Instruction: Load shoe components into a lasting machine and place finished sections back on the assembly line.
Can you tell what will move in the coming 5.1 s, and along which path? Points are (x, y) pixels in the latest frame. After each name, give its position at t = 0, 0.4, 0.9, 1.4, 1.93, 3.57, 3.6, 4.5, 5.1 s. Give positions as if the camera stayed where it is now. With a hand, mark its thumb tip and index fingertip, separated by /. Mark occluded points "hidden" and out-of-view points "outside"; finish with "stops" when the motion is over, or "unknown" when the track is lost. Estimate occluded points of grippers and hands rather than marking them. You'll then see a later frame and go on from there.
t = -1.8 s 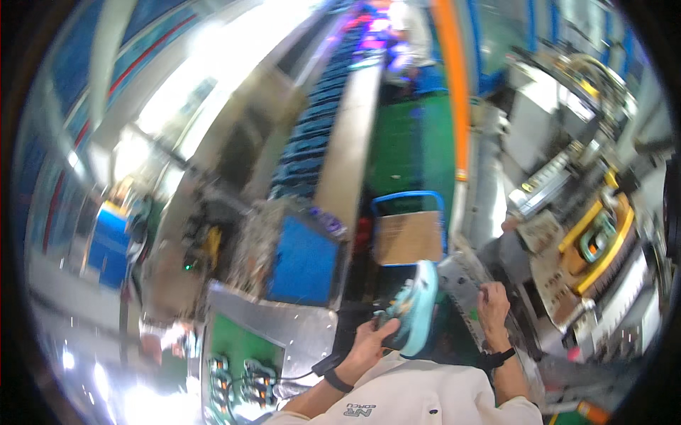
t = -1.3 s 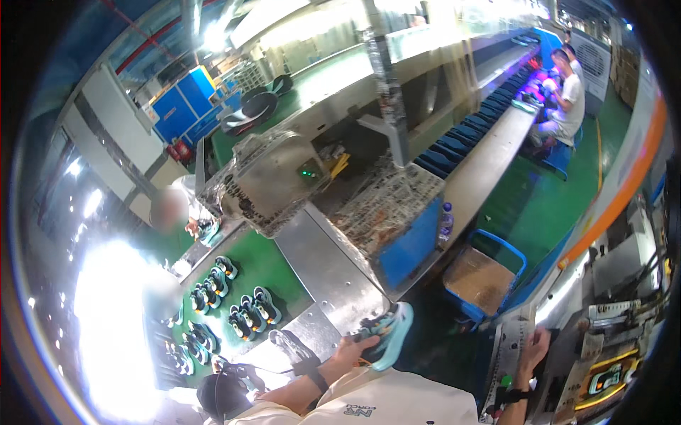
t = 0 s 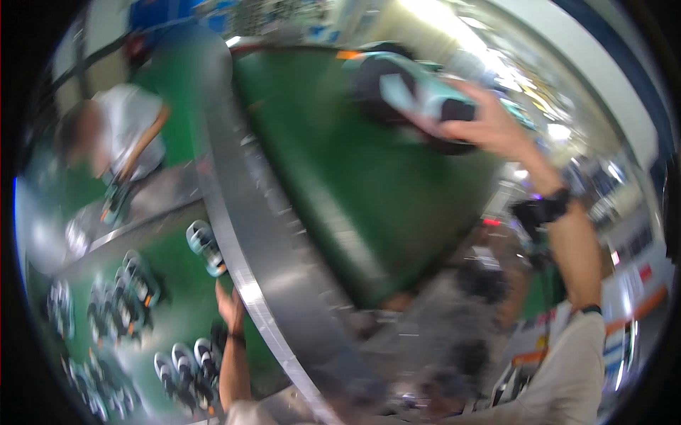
turquoise and black sneaker: (410, 98) (616, 222) (549, 397) outside hidden outside outside hidden hidden
turquoise and black sneaker: hidden hidden hidden outside outside outside outside (220, 371) (220, 371)
turquoise and black sneaker: hidden hidden hidden hidden hidden (385, 71) (385, 71) (385, 71) (401, 72)
left hand: (236, 291)/(223, 280) (407, 395)/(409, 393) (543, 388)/(534, 395) outside outside outside outside (110, 253)/(112, 247) (314, 52)/(286, 38)
right hand: (444, 130)/(443, 81) (567, 238)/(623, 186) (540, 406)/(573, 387) outside unknown

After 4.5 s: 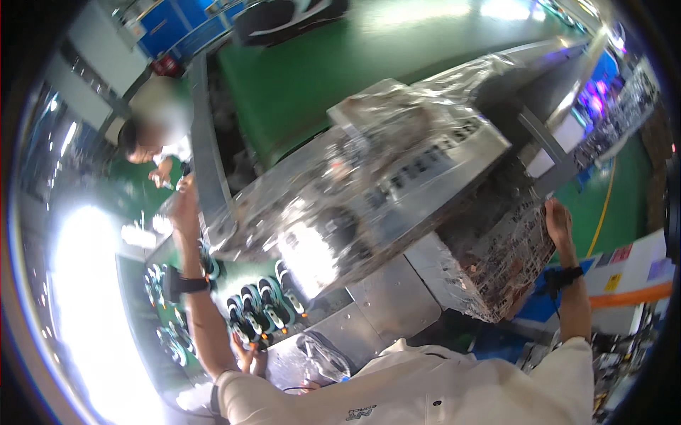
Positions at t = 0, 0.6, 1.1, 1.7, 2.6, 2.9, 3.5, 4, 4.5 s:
turquoise and black sneaker: (289, 19) (312, 4) (629, 227) (550, 267) (584, 325) (589, 402) outside outside (572, 399)
turquoise and black sneaker: hidden hidden hidden hidden (575, 404) (575, 404) (578, 400) (574, 412) (576, 342)
left hand: (190, 198)/(193, 195) (270, 21)/(255, 21) (509, 224)/(585, 144) (487, 263)/(489, 217) (532, 304)/(528, 256) (573, 380)/(575, 366) (571, 404)/(581, 384) (571, 407)/(570, 403) (560, 347)/(563, 335)
right hand: (547, 203)/(549, 208) (536, 198)/(535, 206) (583, 224)/(569, 188) (537, 283)/(552, 228) (548, 308)/(567, 281) (566, 401)/(586, 388) unknown

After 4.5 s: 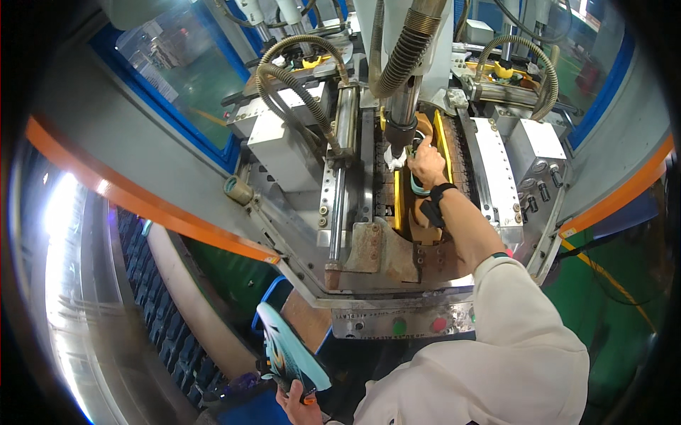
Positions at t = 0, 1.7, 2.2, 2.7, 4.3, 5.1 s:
turquoise and black sneaker: (421, 165) (453, 144) hidden hidden hidden hidden
turquoise and black sneaker: (289, 353) (346, 382) outside outside hidden hidden
left hand: (300, 382)/(288, 372) (356, 395)/(345, 385) outside outside unknown
right hand: (414, 157)/(428, 143) (456, 18)/(464, 9) unknown

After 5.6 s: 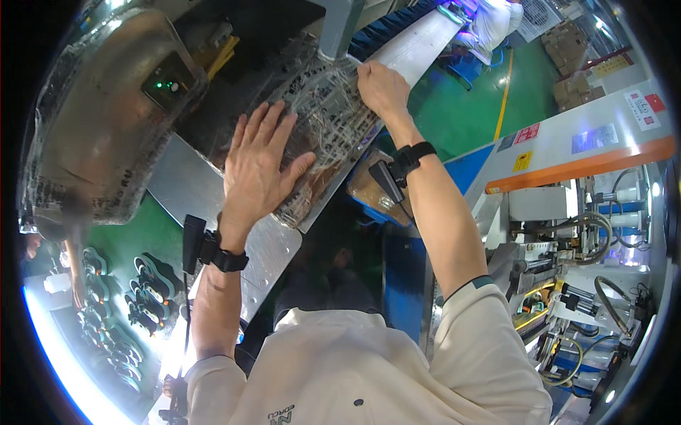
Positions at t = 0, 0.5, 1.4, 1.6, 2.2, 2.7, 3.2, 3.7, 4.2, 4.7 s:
left hand: (309, 155)/(291, 114) (379, 209)/(370, 163) (406, 203)/(387, 165) (414, 197)/(389, 161) (391, 165)/(399, 156) (385, 169)/(388, 170) (378, 170)/(378, 174) (281, 177)/(282, 99) unknown
right hand: (363, 65)/(367, 75) (352, 68)/(357, 78) (343, 72)/(349, 78) (341, 71)/(349, 77) (340, 72)/(346, 76) (348, 76)/(356, 80) (350, 73)/(354, 71) (356, 81)/(360, 73) (347, 76)/(353, 75) (272, 182)/(250, 55)

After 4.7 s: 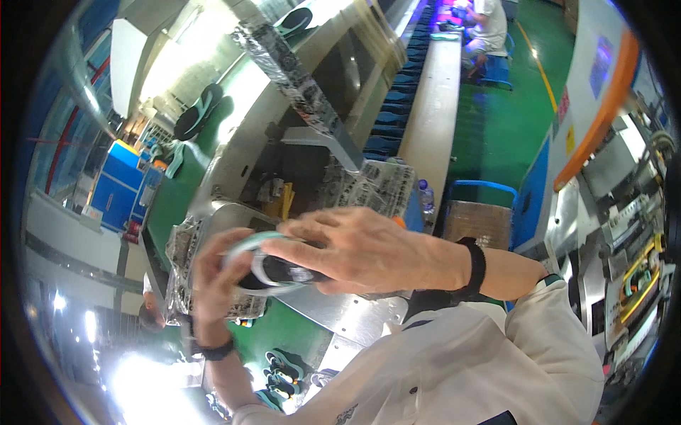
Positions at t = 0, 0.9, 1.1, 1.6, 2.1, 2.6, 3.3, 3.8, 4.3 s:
turquoise and black sneaker: (279, 263) (490, 261) (625, 310) hidden hidden (638, 282) (642, 284) (642, 284) hidden
turquoise and black sneaker: hidden (641, 288) (641, 288) (642, 279) (638, 299) (545, 249) (515, 333) (347, 355) (286, 348)
left hand: (246, 250)/(245, 231) (425, 259)/(417, 229) (580, 290)/(585, 268) (635, 293)/(634, 268) (625, 293)/(623, 291) (521, 268)/(512, 253) (491, 352)/(485, 339) (351, 351)/(351, 351) (237, 321)/(231, 324)
right hand: (328, 279)/(283, 237) (492, 279)/(514, 246) (616, 331)/(629, 308) unknown

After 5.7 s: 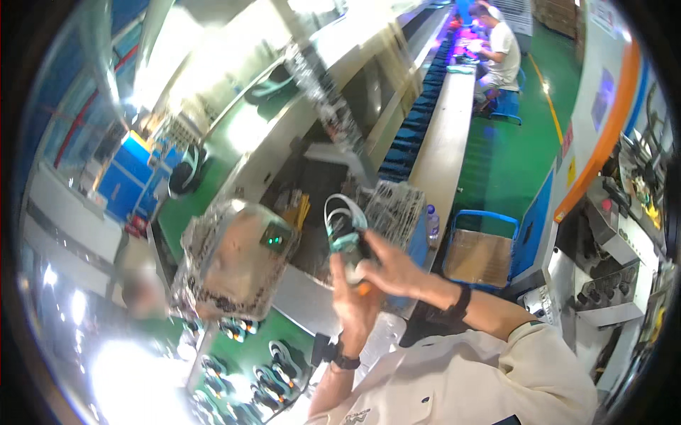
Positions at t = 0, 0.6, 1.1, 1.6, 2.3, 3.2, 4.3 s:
turquoise and black sneaker: (349, 239) (342, 233) (458, 286) hidden hidden (640, 296) hidden
turquoise and black sneaker: hidden hidden (634, 302) (634, 302) (631, 313) (523, 314) (286, 333)
left hand: (374, 278)/(337, 256) (397, 290)/(374, 257) (411, 303)/(408, 267) (624, 322)/(624, 304) (630, 314)/(630, 311) (520, 334)/(509, 321) (289, 334)/(285, 337)
right hand: (358, 265)/(361, 231) (365, 229)/(365, 201) (447, 303)/(470, 259) unknown

